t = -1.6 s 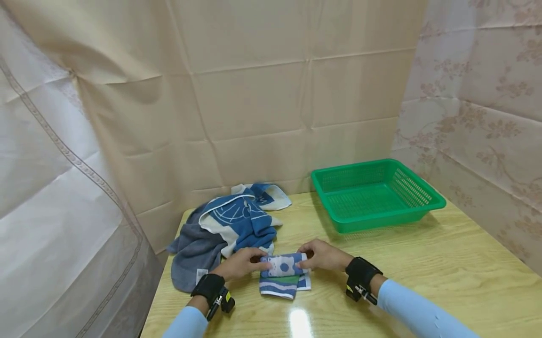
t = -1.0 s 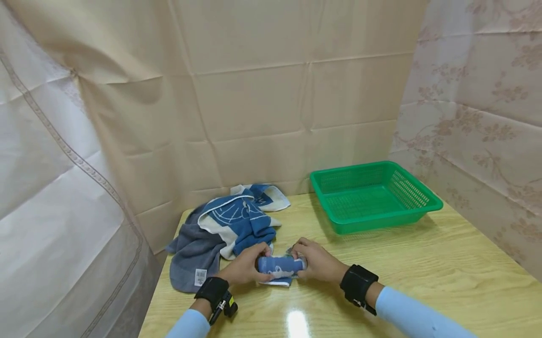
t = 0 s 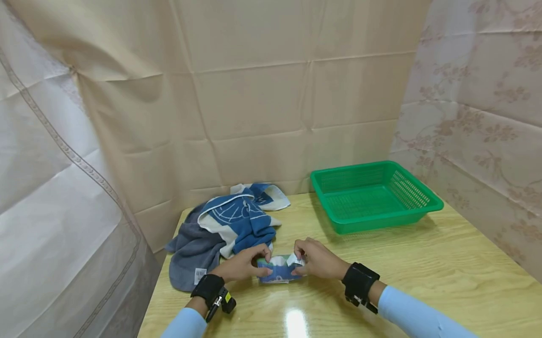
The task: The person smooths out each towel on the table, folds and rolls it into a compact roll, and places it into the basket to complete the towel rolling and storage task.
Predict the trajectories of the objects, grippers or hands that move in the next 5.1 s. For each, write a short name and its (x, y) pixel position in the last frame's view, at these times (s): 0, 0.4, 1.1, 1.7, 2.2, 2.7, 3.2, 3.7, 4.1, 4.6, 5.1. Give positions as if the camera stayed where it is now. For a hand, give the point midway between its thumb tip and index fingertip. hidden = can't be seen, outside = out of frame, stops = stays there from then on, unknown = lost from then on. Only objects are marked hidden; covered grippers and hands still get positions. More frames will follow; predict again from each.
small blue, white and green striped towel: (279, 269) (277, 272) (279, 268) (280, 270) (286, 262) (324, 211) (348, 187) (354, 187) (351, 189) (345, 191) (340, 194)
left hand: (271, 265) (273, 271) (275, 270) (274, 272) (280, 261) (300, 235) (343, 223) stops
right hand: (296, 266) (291, 269) (290, 268) (290, 272) (292, 263) (331, 216) (354, 191) (360, 190) (357, 192) (353, 196) (349, 200)

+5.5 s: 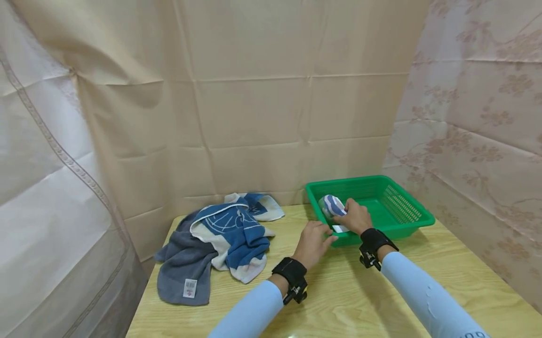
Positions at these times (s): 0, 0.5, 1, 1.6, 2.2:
left hand: (336, 236) (335, 237) (335, 237) (332, 236) (298, 232)
right hand: (340, 216) (339, 220) (336, 227) (340, 218) (346, 207)

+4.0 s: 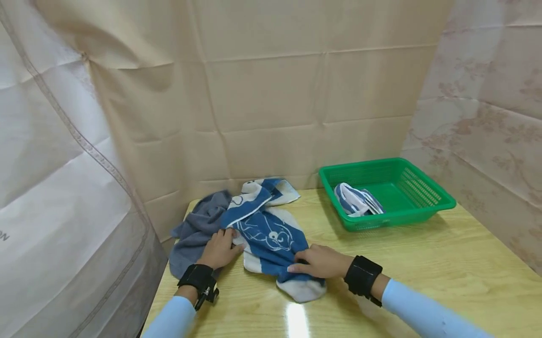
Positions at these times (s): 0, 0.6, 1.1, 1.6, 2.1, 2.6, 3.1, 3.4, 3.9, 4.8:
blue and white Doraemon towel: (269, 237) (286, 253) (281, 264) (281, 264) (273, 267) (280, 272) (297, 278) (303, 278) (304, 279) (310, 276)
left hand: (242, 240) (247, 233) (255, 248) (263, 280) (260, 257) (260, 262) (259, 263) (278, 279) (265, 284) (223, 256)
right hand: (296, 270) (294, 254) (290, 257) (294, 248) (300, 255) (312, 261) (317, 260) (313, 258) (326, 249) outside

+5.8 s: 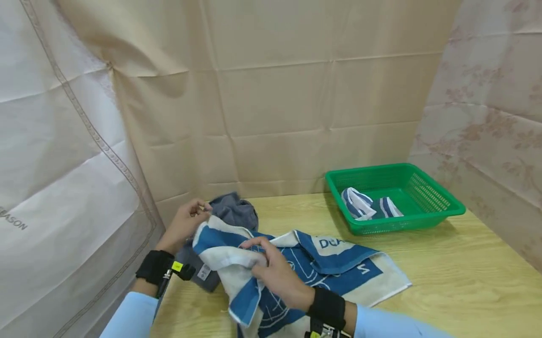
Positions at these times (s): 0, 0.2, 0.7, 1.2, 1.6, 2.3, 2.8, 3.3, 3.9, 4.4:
blue and white Doraemon towel: (301, 272) (300, 280) (303, 279) (294, 279) (294, 279) (293, 280) (290, 276) (295, 267) (298, 268) hidden
left hand: (215, 214) (241, 224) (273, 264) (256, 272) (256, 270) (258, 264) (256, 262) (254, 244) (254, 239) unknown
right hand: (250, 259) (282, 257) (312, 249) (317, 228) (315, 239) (292, 237) (307, 225) (269, 268) (271, 298) unknown

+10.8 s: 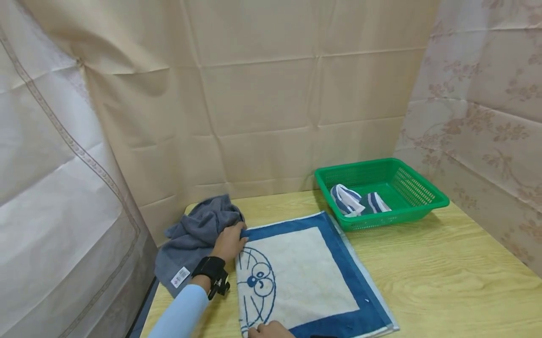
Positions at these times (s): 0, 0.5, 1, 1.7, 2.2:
blue and white Doraemon towel: (303, 277) (297, 278) (313, 270) (319, 276) hidden
left hand: (249, 232) (241, 216) (288, 192) (317, 227) unknown

